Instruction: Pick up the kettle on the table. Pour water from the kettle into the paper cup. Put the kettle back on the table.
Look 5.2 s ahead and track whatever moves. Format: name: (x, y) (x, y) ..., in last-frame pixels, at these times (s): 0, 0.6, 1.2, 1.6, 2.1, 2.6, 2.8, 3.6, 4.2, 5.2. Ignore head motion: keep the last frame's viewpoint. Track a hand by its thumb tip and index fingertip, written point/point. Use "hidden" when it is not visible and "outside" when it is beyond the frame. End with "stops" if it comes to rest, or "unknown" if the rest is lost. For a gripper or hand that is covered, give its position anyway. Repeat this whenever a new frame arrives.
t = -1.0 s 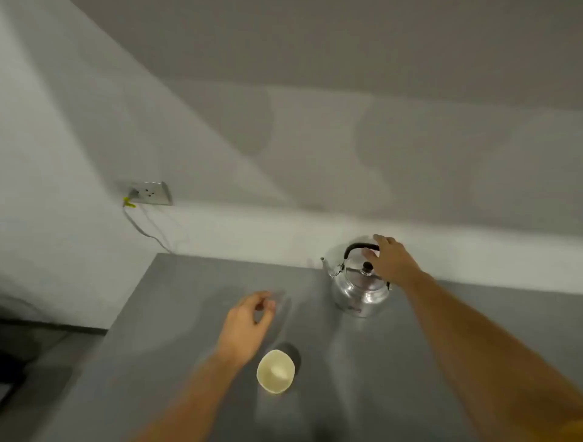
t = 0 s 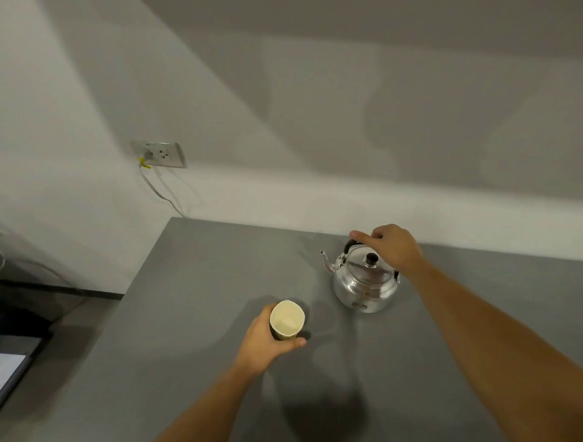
silver metal kettle with black handle: (365, 281) (362, 294) (358, 294) (359, 294) (361, 291) (361, 288) (361, 287) (363, 285) (362, 290) (362, 259)
left hand: (306, 346)/(287, 311) (306, 334)/(291, 312) stops
right hand: (352, 230)/(383, 249) (324, 259)/(362, 262) (307, 279)/(342, 271) (305, 279)/(338, 272) (306, 277)/(337, 270) (304, 276)/(337, 268) (304, 275)/(336, 269) (305, 274)/(336, 267) (308, 274)/(337, 268) (350, 215)/(377, 231)

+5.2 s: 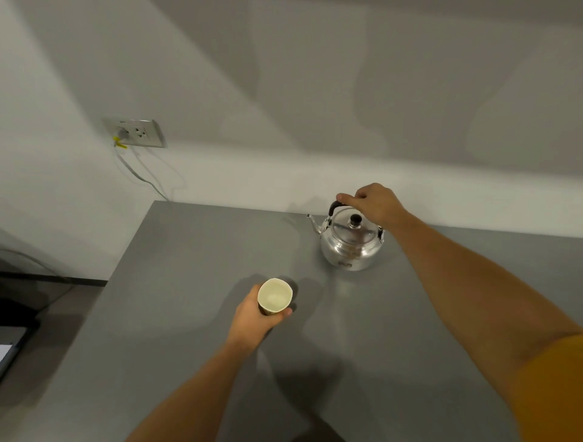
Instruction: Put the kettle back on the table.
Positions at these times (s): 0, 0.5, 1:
silver metal kettle with black handle: (351, 240) (347, 233) (346, 228)
right hand: (339, 194)/(366, 210) (345, 191)/(358, 206) (347, 188)/(355, 201)

